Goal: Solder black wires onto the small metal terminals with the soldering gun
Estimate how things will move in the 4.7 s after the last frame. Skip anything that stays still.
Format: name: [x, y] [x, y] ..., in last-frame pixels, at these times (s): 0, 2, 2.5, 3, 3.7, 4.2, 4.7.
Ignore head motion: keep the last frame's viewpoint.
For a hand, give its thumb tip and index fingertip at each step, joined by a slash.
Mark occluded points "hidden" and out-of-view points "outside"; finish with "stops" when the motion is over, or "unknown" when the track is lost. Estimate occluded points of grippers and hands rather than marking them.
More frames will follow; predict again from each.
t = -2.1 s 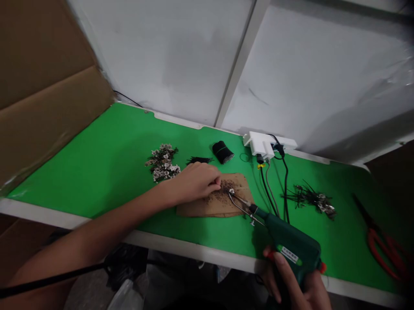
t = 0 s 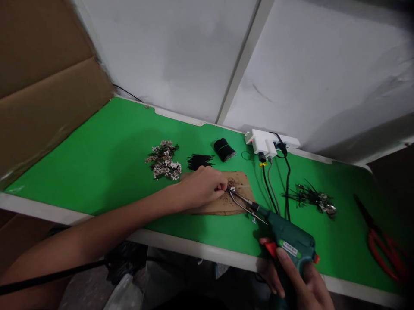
green soldering gun: [291, 240] [380, 266] [383, 258] stops
small metal terminal with black wire: [232, 189] [232, 189] [233, 189] [232, 189] [263, 176] stops
left hand: [221, 189]/[220, 196] [222, 189]/[219, 195] [223, 189]/[220, 195] [223, 188]/[221, 193] [244, 184]/[252, 181] [242, 183]/[257, 179] [241, 182]/[265, 165]
right hand: [281, 252]/[265, 246] [351, 260]/[344, 252] [349, 263]/[394, 256] [348, 262]/[395, 256] [346, 257]/[392, 257] [347, 259]/[388, 258] [347, 257]/[385, 257]

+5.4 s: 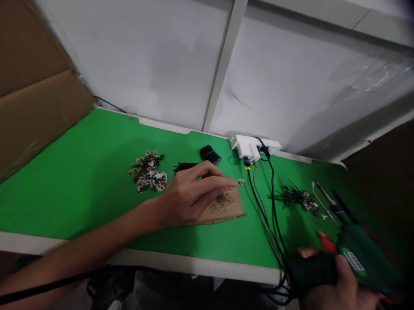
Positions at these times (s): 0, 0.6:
left hand: [222, 190]/[238, 185] [224, 192]/[234, 168]

